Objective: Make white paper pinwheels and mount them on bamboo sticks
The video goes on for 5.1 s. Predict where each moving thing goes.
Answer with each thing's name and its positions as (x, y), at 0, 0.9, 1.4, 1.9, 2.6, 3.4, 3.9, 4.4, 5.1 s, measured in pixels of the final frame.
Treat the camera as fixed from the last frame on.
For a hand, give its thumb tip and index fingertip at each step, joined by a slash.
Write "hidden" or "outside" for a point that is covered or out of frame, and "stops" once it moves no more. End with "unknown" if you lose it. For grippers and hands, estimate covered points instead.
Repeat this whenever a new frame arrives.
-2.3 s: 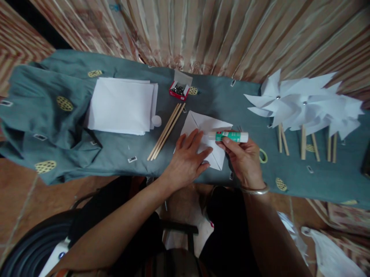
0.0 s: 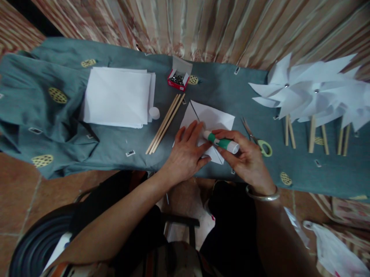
green and white glue stick: (222, 142) (219, 139) (219, 135) (222, 135) (224, 138) (244, 131) (246, 133) (251, 135) (232, 148)
white glue stick cap: (154, 113) (154, 113) (154, 113) (154, 113) (154, 113) (154, 113) (153, 108) (151, 110) (202, 137)
left hand: (212, 160)/(212, 144) (213, 160)/(212, 143) (213, 161)/(214, 143) (213, 161)/(214, 143) (213, 161)/(214, 143) (211, 161)/(213, 145) (163, 117)/(165, 100) (156, 113)/(158, 101) (204, 139)/(201, 129)
right hand: (217, 149)/(214, 137) (214, 145)/(212, 132) (214, 141)/(214, 128) (216, 140)/(218, 128) (218, 143)/(218, 131) (237, 134)/(239, 127) (254, 129)/(244, 130) (257, 135)/(250, 133) (240, 149)/(235, 142)

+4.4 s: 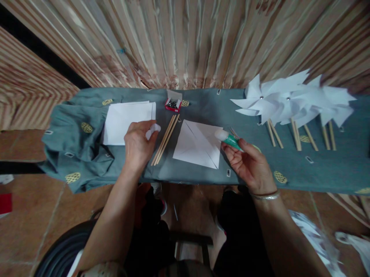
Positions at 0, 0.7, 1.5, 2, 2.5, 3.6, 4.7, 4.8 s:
green and white glue stick: (231, 141) (216, 151) (214, 154) (208, 161) (202, 168) (155, 141) stops
white glue stick cap: (154, 130) (192, 146) (197, 149) (193, 157) (186, 169) (146, 152) stops
left hand: (158, 132)/(159, 123) (193, 147)/(192, 140) (198, 153)/(194, 142) (199, 165)/(197, 149) (194, 175)/(197, 167) (187, 164)/(189, 156) (198, 161)/(199, 162) (198, 162)/(199, 162)
right hand: (237, 140)/(233, 139) (223, 152)/(220, 147) (216, 156)/(215, 149) (208, 163)/(206, 156) (202, 169)/(199, 159) (219, 162)/(215, 155) (208, 154)/(206, 152) (207, 152)/(205, 152)

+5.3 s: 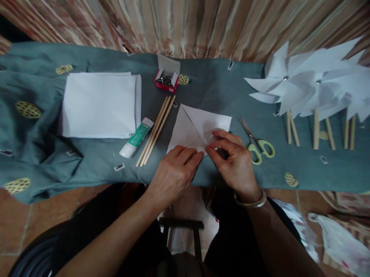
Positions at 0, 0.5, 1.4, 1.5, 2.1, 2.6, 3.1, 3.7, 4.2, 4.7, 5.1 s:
white paper square with diagonal cuts: (199, 135) (199, 135) (199, 136) (199, 136) (199, 136) (199, 135) (200, 135) (201, 142) (201, 147) stops
left hand: (197, 164)/(203, 154) (199, 163)/(202, 156) (198, 163)/(203, 156) (199, 163)/(203, 157) (199, 163)/(203, 157) (198, 163)/(202, 157) (197, 164)/(203, 156) (183, 158)/(193, 153) (207, 180)/(205, 169) (203, 177)/(203, 174) (202, 177)/(201, 175)
right hand: (209, 148)/(206, 149) (207, 148)/(207, 150) (210, 149)/(199, 142) (210, 150)/(198, 143) (206, 153)/(195, 142) (212, 149)/(203, 137) (222, 130)/(220, 113) (235, 142)/(230, 136) (232, 160)/(226, 158) (242, 158)/(233, 151) (224, 165)/(220, 159)

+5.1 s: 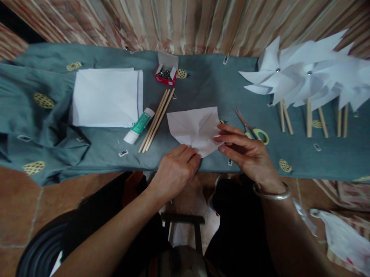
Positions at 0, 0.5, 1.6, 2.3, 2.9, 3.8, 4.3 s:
right hand: (219, 149)/(215, 142) (214, 146)/(213, 146) (206, 141)/(201, 143) (204, 142)/(201, 141) (204, 144)/(195, 141) (202, 153)/(192, 140) (223, 129)/(220, 110)

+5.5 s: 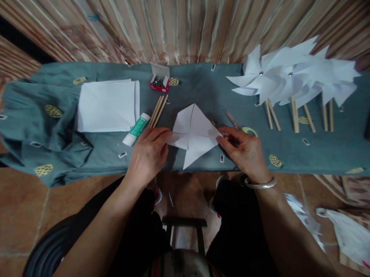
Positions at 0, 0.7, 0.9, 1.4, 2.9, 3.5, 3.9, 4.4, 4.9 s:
left hand: (165, 143)/(175, 134) (194, 161)/(196, 157) (193, 161)/(195, 157) (190, 163)/(191, 161) (195, 170)/(198, 167) (194, 170)/(196, 167) (194, 170)/(196, 167) (195, 170)/(195, 169) (194, 171)/(194, 170)
right hand: (219, 138)/(217, 131) (224, 141)/(216, 137) (227, 142)/(216, 135) (225, 147)/(213, 139) (203, 147)/(200, 148) (201, 147)/(200, 148) (200, 147)/(200, 145) (202, 148)/(193, 143) (201, 154)/(189, 145)

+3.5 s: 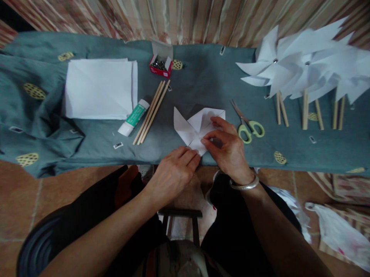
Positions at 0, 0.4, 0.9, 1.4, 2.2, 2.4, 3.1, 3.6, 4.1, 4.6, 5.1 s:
left hand: (196, 165)/(198, 161) (196, 164)/(197, 162) (196, 164)/(197, 163) (196, 165)/(196, 164) (180, 134)/(185, 132) (183, 133)/(187, 132) (201, 153)/(201, 145) (195, 159)/(199, 154) (178, 149)/(183, 145) (173, 141)/(180, 138) (184, 151)/(192, 144)
right hand: (204, 140)/(203, 142) (203, 140)/(203, 139) (205, 142)/(196, 135) (203, 148)/(191, 137) (209, 151)/(196, 137) (214, 151)/(197, 136) (229, 135)/(221, 113) (222, 119)/(215, 102) (231, 128)/(230, 112) (230, 143)/(229, 129) (243, 147)/(241, 136)

